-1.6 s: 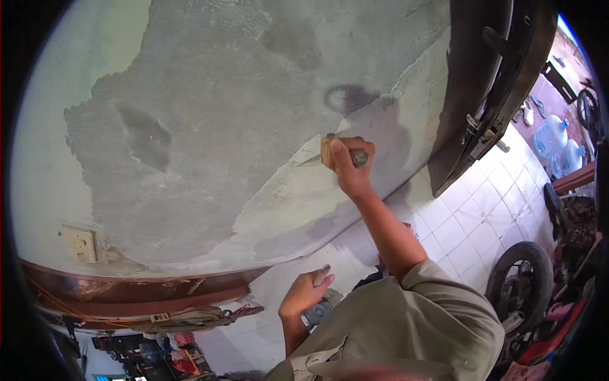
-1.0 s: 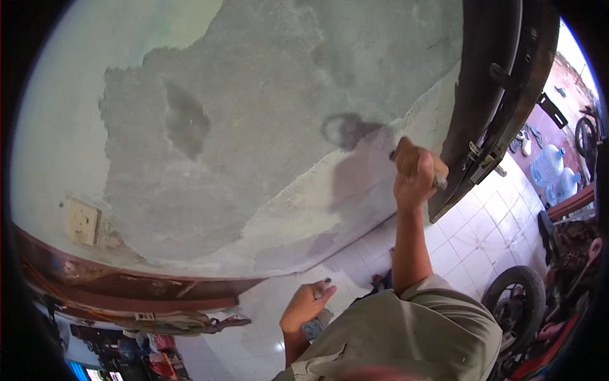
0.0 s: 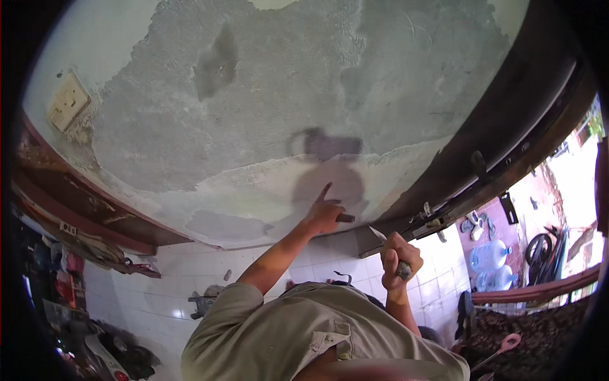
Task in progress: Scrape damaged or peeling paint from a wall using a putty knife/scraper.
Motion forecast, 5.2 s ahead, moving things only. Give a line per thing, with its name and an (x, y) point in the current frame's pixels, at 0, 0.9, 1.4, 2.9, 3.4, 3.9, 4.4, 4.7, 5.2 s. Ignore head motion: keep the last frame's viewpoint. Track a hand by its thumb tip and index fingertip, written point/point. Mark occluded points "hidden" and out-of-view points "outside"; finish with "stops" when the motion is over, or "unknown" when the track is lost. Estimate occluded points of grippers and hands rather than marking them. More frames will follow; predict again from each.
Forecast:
putty knife with worn green handle: (390, 251) (354, 166) (346, 172) (362, 171) (352, 168) (344, 173) (337, 176) (350, 181) (342, 177)
rolled piece of sandpaper: (344, 218) (281, 268) (274, 246) (280, 242) (279, 240) (281, 238) (281, 238) (281, 238) (273, 242)
left hand: (342, 214)/(350, 191) (286, 265)/(284, 254) (280, 241)/(280, 225) (284, 244)/(284, 230) (283, 240)/(283, 224) (286, 242)/(287, 224) (286, 241)/(288, 227) (285, 236)/(285, 221) (280, 243)/(279, 229)
right hand: (388, 247)/(389, 262) (347, 180)/(359, 183) (343, 182)/(361, 192) (354, 170)/(370, 186) (348, 169)/(366, 185) (340, 175)/(352, 190) (325, 193)/(351, 203) (327, 186)/(338, 193) (329, 197)/(341, 206)

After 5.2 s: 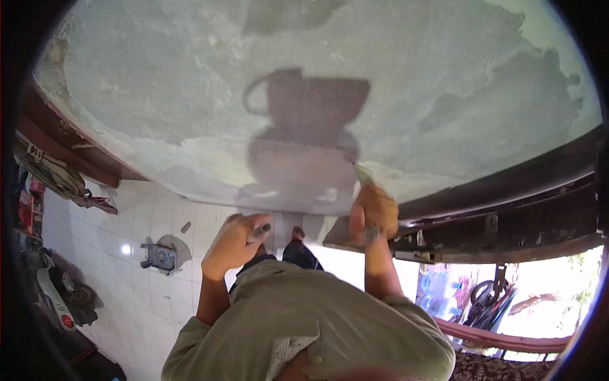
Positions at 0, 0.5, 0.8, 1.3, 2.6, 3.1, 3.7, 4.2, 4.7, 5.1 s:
putty knife with worn green handle: (367, 192) (369, 190) (364, 190) (356, 184) (333, 233) (367, 274) (407, 308) (418, 290) (358, 277) (227, 193)
rolled piece of sandpaper: (259, 232) (259, 231) (261, 231) (247, 231) (245, 240) (340, 196) (319, 206) (261, 249) (255, 248) (206, 228)
left hand: (266, 236)/(269, 219) (267, 234)/(270, 217) (268, 233)/(271, 217) (257, 235)/(259, 216) (256, 244)/(259, 228) (349, 200)/(359, 170) (308, 209)/(317, 195) (267, 259)/(270, 243) (270, 257)/(279, 238) (223, 243)/(232, 206)
right hand: (346, 210)/(354, 223) (359, 198)/(361, 210) (349, 205)/(351, 215) (369, 189)/(363, 207) (316, 230)/(327, 243) (345, 274)/(355, 284) (396, 304)/(400, 314) (411, 295)/(411, 300) (370, 303)/(358, 290) (202, 224)/(226, 228)

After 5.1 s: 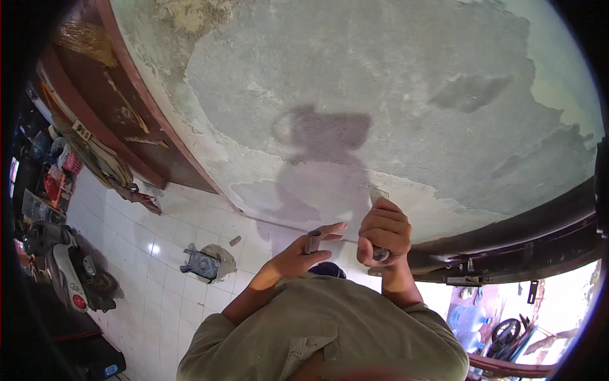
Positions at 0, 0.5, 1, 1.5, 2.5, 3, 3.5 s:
putty knife with worn green handle: (380, 211) (357, 200) (375, 208) (362, 217) (359, 214) (356, 205) (365, 210)
rolled piece of sandpaper: (312, 242) (320, 246) (312, 256) (309, 262) (308, 267) (303, 268) (296, 267)
left hand: (329, 256)/(341, 225) (333, 258)/(348, 235) (322, 258)/(339, 239) (313, 266)/(332, 248) (308, 273)/(329, 257) (304, 271)/(326, 256) (300, 276)/(323, 261)
right hand: (357, 235)/(368, 240) (334, 236)/(353, 233) (357, 196)/(366, 211) (349, 224)/(358, 229) (341, 195)/(358, 221) (335, 228)/(353, 246) (342, 232)/(355, 247)

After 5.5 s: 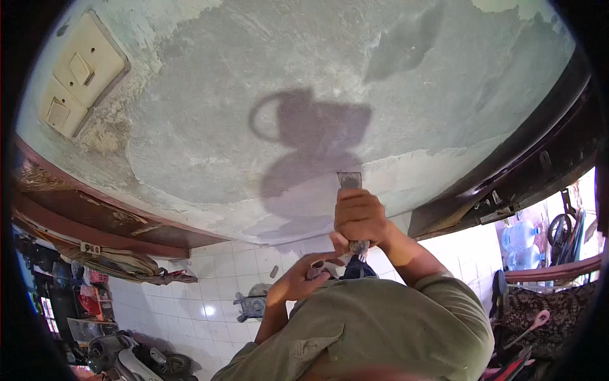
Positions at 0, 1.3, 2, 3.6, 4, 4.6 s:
putty knife with worn green handle: (353, 203) (406, 252) (477, 206) (465, 182) (452, 180) (463, 184)
rolled piece of sandpaper: (317, 270) (343, 247) (421, 221) (422, 231) (428, 231) (427, 236)
left hand: (326, 277)/(337, 261) (355, 253)/(362, 235) (436, 219)/(430, 209) (437, 229)/(432, 217) (443, 232)/(436, 219) (438, 237)/(428, 227)
right hand: (329, 231)/(345, 235) (406, 240)/(399, 258) (504, 192)/(494, 207) (471, 214)/(471, 208) (446, 194)/(444, 189) (473, 217)/(469, 218)

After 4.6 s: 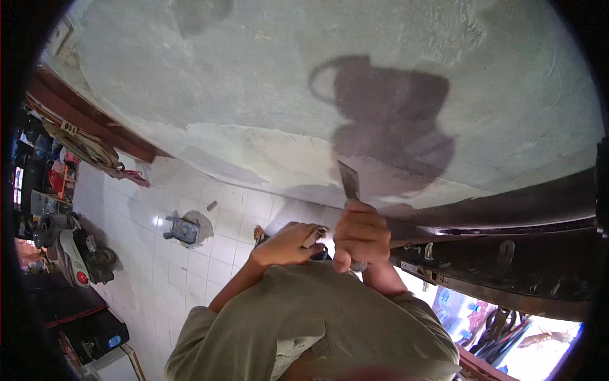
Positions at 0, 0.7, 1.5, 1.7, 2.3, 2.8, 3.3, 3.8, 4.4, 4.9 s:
putty knife with worn green handle: (353, 204) (348, 202) (362, 220) (371, 226) (392, 236) (400, 243) (286, 208) (177, 171) (179, 152) (171, 159)
rolled piece of sandpaper: (314, 238) (309, 244) (327, 201) (322, 201) (371, 129) (215, 149) (241, 209) (227, 207) (235, 176) (257, 201)
left hand: (323, 248)/(324, 231) (315, 251)/(316, 240) (326, 191)/(346, 159) (319, 198)/(344, 169) (376, 111)/(404, 84) (223, 124)/(205, 102) (250, 204)/(244, 183) (246, 213)/(220, 148) (247, 184)/(226, 125) (252, 217)/(253, 157)
right hand: (333, 251)/(341, 249) (322, 243)/(334, 244) (352, 211)/(354, 223) (355, 222)/(358, 232) (384, 224)/(383, 232) (400, 234)/(395, 236) (286, 235)/(305, 229) (160, 215)/(200, 197) (158, 175)/(200, 168) (146, 191)/(196, 190)

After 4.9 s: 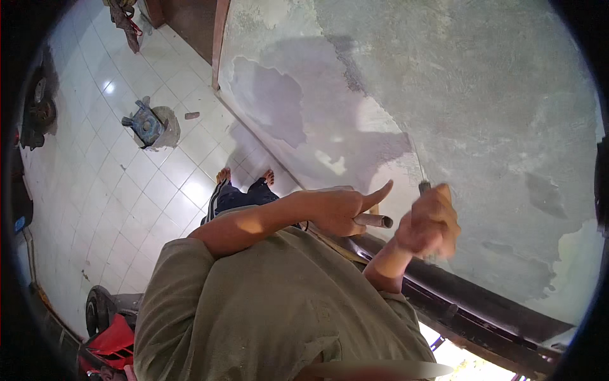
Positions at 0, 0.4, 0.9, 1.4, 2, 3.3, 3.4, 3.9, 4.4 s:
putty knife with worn green handle: (426, 192) (422, 185) (417, 176) (417, 172) (401, 175) (421, 188) (412, 187) (416, 200) (424, 210)
rolled piece of sandpaper: (373, 220) (348, 234) (341, 235) (335, 232) (333, 229) (329, 233) (327, 230) stops
left hand: (357, 229)/(387, 179) (329, 234)/(344, 211) (320, 238)/(331, 216) (313, 236)/(328, 213) (313, 231)/(327, 210) (314, 236)/(321, 210) stops
right hand: (439, 243)/(417, 231) (423, 211)/(409, 214) (414, 211)/(401, 210) (411, 207)/(400, 215) (402, 203)/(396, 215) (403, 227)/(400, 231) (418, 212)/(404, 218) (424, 215)/(408, 230) (423, 240)/(411, 236)

